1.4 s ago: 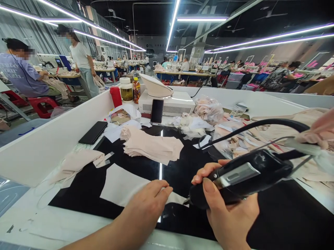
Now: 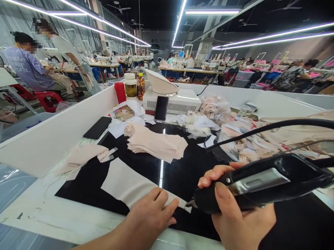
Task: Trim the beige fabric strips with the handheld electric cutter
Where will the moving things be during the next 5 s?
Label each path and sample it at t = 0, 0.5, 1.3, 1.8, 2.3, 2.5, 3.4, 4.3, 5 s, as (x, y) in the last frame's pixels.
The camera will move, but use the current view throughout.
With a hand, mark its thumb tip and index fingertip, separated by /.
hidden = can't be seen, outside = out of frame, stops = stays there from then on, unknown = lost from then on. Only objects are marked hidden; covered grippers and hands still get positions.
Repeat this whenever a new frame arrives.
black handheld electric cutter: (260, 184) (233, 168) (218, 159) (208, 160) (210, 158) (211, 161) (221, 170) (226, 177) (225, 176)
left hand: (175, 220)/(176, 199) (176, 223)/(178, 199) (173, 219)/(176, 202) (171, 216)/(174, 203) (171, 219)/(174, 204) (171, 218)/(173, 203) (149, 200)/(163, 197) (154, 206)/(163, 200) (167, 225)/(169, 204)
right hand: (212, 176)/(231, 167) (197, 168)/(213, 157) (186, 160)/(201, 150) (179, 161)/(194, 156) (178, 161)/(194, 155) (179, 162)/(196, 154) (184, 168)/(204, 159) (184, 176)/(206, 163) (185, 173)/(204, 163)

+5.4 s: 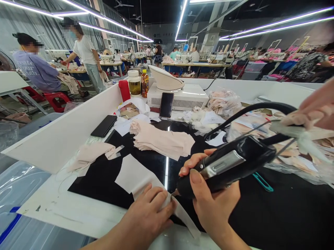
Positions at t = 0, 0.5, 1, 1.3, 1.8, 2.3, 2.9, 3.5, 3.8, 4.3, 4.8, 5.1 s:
black handheld electric cutter: (225, 167) (218, 161) (218, 158) (250, 166) (246, 180) (244, 183) (243, 184) (238, 186) (232, 182) (219, 169) (212, 160) (213, 166)
beige fabric piece: (148, 186) (148, 186) (147, 185) (153, 188) (158, 187) (153, 188) (146, 187) (145, 185) (145, 185) (147, 184) (147, 183) (149, 192)
left hand: (174, 218)/(175, 202) (171, 215)/(175, 204) (166, 211)/(175, 200) (148, 189)/(164, 186) (155, 184)/(159, 177) (155, 192)/(158, 192) (167, 208)/(173, 204) (163, 207)/(170, 204) (162, 206)/(171, 203) (165, 207)/(171, 202) (167, 208)/(171, 205) (169, 213)/(174, 206)
right hand: (187, 165)/(206, 157) (183, 162)/(201, 152) (185, 159)/(203, 149) (205, 164)/(221, 153) (204, 180)/(217, 165) (199, 182)/(214, 167) (202, 183)/(215, 167) (202, 184)/(214, 169) (201, 177)/(216, 164) (190, 165)/(208, 155) (185, 159)/(202, 148) (185, 162)/(203, 153)

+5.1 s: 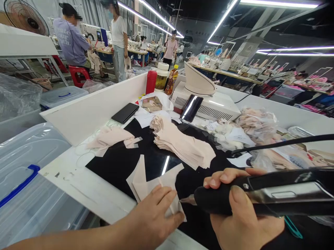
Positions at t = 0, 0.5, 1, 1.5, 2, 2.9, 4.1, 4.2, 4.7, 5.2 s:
black handheld electric cutter: (267, 194) (275, 207) (271, 198) (265, 186) (263, 182) (273, 197) (268, 198) (268, 196) (256, 188) (239, 176)
beige fabric piece: (157, 189) (157, 195) (158, 196) (158, 196) (159, 197) (159, 212) (162, 215) stops
left hand: (174, 217)/(182, 212) (177, 208)/(176, 209) (169, 203)/(176, 206) (168, 201)/(176, 205) (171, 203)/(177, 205) (170, 188)/(174, 188) (162, 213)/(173, 201) stops
right hand: (226, 178)/(249, 174) (234, 189)/(254, 183) (233, 181)/(255, 176) (224, 172)/(246, 166) (220, 170)/(239, 166) (226, 182)/(244, 175) (223, 183)/(244, 175) (221, 183)/(243, 175) (214, 174)/(234, 168) (206, 166)/(225, 165)

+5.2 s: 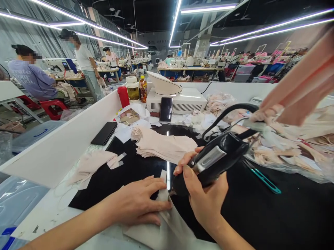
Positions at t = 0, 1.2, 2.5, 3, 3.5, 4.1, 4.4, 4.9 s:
black handheld electric cutter: (210, 162) (196, 151) hidden hidden hidden hidden hidden hidden
beige fabric piece: (164, 228) (164, 228) (157, 219) (176, 243) (152, 195) (162, 189) (160, 186) (163, 153)
left hand: (163, 227)/(172, 208) (165, 226)/(173, 206) (169, 176)/(171, 180) (168, 180)/(168, 182) (123, 172)/(125, 175) (145, 201)/(146, 170) (136, 172)/(141, 168) (139, 146)/(138, 146)
right hand: (181, 164)/(195, 157) (178, 154)/(192, 147) (200, 178)/(197, 171) (159, 189)/(163, 197) (170, 183)/(173, 182) (180, 177)/(176, 172) (179, 174)/(179, 175) (181, 148)/(183, 150)

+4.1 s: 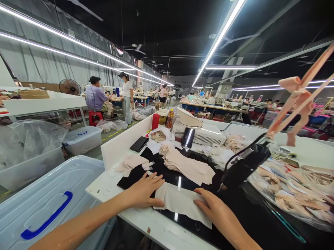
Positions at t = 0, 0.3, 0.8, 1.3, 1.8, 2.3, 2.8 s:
beige fabric piece: (180, 201) (178, 199) (186, 169) (184, 164) (182, 164) (190, 164) (190, 164)
left hand: (164, 208)/(166, 182) (157, 182)/(161, 180) (165, 159)/(163, 159) unknown
right hand: (197, 200)/(193, 196) (196, 197)/(195, 200) (201, 171)/(201, 175) (200, 165)/(199, 166) (195, 169)/(192, 166) (188, 179)/(186, 177) (183, 182)/(180, 182)

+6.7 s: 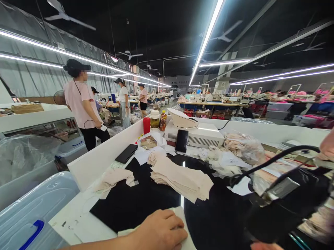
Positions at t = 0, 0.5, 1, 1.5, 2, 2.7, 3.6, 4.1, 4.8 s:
black handheld electric cutter: (287, 205) (287, 193) (241, 185) (237, 187) (238, 188) (233, 186) (224, 188) (229, 186) (252, 201)
beige fabric piece: (167, 233) outside outside outside outside outside (152, 248) (152, 241) (149, 230)
left hand: (184, 247)/(184, 236) outside/(198, 241) outside/(195, 236) outside/(194, 238) outside/(194, 238) outside/(194, 239) outside/(193, 238) (193, 242)/(191, 240) (176, 241)/(178, 229)

